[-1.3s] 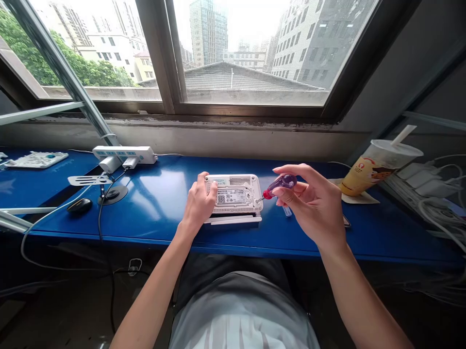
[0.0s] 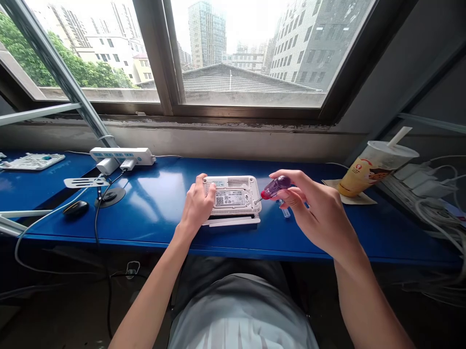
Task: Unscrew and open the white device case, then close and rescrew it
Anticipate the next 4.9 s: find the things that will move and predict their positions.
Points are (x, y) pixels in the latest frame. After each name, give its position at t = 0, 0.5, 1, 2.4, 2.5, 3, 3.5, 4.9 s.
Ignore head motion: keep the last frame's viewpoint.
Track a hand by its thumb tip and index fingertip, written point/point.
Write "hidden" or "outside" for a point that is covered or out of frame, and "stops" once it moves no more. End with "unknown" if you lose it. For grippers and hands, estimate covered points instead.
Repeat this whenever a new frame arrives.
purple and red screwdriver: (275, 188) (274, 186) (277, 186) (293, 199) (290, 200) (284, 202) (277, 205) (277, 206)
right hand: (274, 189)/(270, 182) (284, 185)/(271, 173) (276, 186)/(277, 168) (294, 203)/(306, 179) (289, 204)/(300, 181) (282, 205)/(285, 185) (262, 214)/(278, 195) (292, 209)/(272, 202)

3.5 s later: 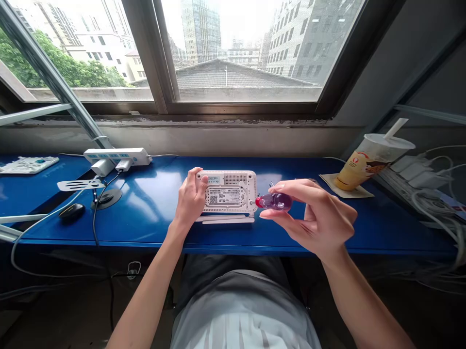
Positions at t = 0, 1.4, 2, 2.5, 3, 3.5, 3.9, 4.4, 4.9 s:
purple and red screwdriver: (272, 202) (272, 202) (273, 202) (270, 203) (273, 201) (271, 202) (271, 200) (283, 196) (276, 203)
right hand: (258, 211)/(272, 192) (288, 205)/(267, 198) (288, 204)/(270, 196) (278, 211)/(272, 197) (272, 211)/(271, 195) (263, 216)/(261, 200) (270, 206)/(262, 195) (285, 201)/(279, 184) (266, 213)/(275, 200)

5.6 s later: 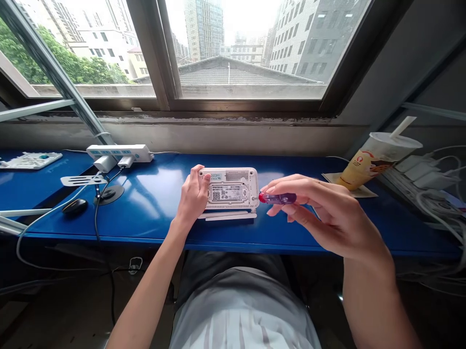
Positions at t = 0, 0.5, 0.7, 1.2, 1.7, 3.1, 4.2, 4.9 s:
left hand: (209, 173)/(206, 168) (209, 174)/(206, 167) (211, 176)/(205, 167) (214, 179)/(205, 167) (214, 179)/(204, 167) (214, 178)/(204, 167) (210, 180)/(201, 174) (228, 191)/(230, 187)
right hand: (279, 209)/(265, 197) (286, 200)/(269, 191) (276, 209)/(264, 200) (288, 201)/(268, 196) (284, 204)/(275, 193) (282, 200)/(288, 188) (274, 189)/(282, 183) (275, 183)/(278, 178)

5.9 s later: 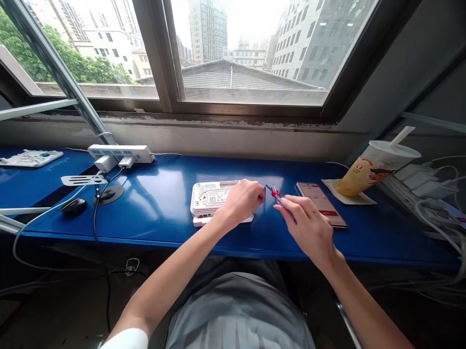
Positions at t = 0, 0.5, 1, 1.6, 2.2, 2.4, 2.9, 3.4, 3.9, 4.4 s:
white router: (220, 200) (220, 200) (220, 200) (221, 199) (221, 192) (223, 189) (224, 188) (232, 191) stops
purple and red screwdriver: (277, 197) (272, 202) (273, 202) (269, 190) (269, 190) (269, 190) (269, 190) (269, 190) (271, 194) (268, 190)
left hand: (259, 195)/(264, 201) (256, 194)/(261, 200) (261, 197)/(264, 199) (250, 212)/(250, 194) (235, 213)/(233, 193) (221, 209)/(231, 193) (210, 184)/(208, 176) (238, 202)/(232, 182) (241, 212)/(240, 191) (239, 213)/(241, 192)
right hand: (278, 205)/(280, 202) (274, 218)/(271, 217) (277, 217)/(273, 217) (266, 204)/(261, 195) (253, 205)/(244, 200) (250, 202)/(242, 201) (243, 202)/(239, 202) (269, 200)/(265, 197) (268, 205)/(265, 199) (271, 199)/(266, 196)

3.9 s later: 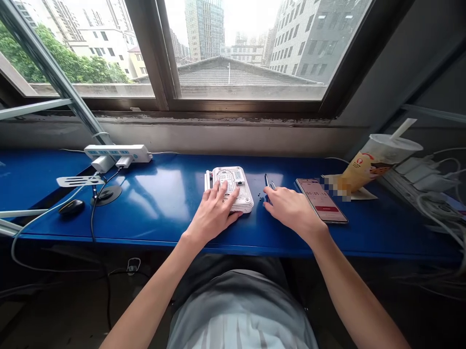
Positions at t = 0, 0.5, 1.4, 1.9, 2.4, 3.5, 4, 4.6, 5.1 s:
purple and red screwdriver: (269, 191) (266, 187) (293, 169) (280, 178) (259, 164) hidden hidden hidden hidden
left hand: (240, 210)/(239, 189) (238, 212)/(240, 190) (224, 190)/(224, 184) (213, 184)/(214, 178) (208, 169)/(214, 177) (208, 173)/(212, 179) (226, 190)/(216, 178) (222, 188)/(214, 178) (222, 188)/(214, 178)
right hand: (267, 202)/(265, 197) (270, 197)/(265, 193) (283, 173)/(300, 155) (274, 179)/(287, 156) (252, 165)/(251, 145) (267, 213)/(264, 214) (265, 202)/(256, 198) (265, 215)/(256, 210) (275, 207)/(261, 200)

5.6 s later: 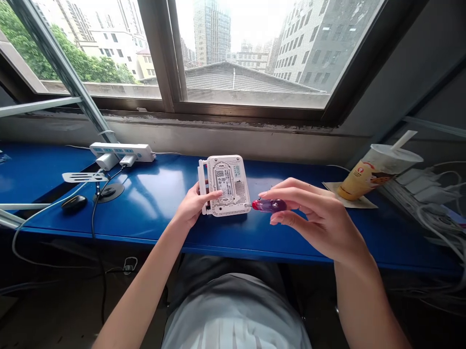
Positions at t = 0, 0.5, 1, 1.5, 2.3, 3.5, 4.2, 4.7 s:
right hand: (270, 214)/(263, 203) (275, 210)/(262, 203) (273, 214)/(267, 203) (268, 217)/(259, 205) (278, 209)/(272, 204) (273, 210)/(270, 199) (274, 208)/(267, 205) (266, 214)/(266, 200)

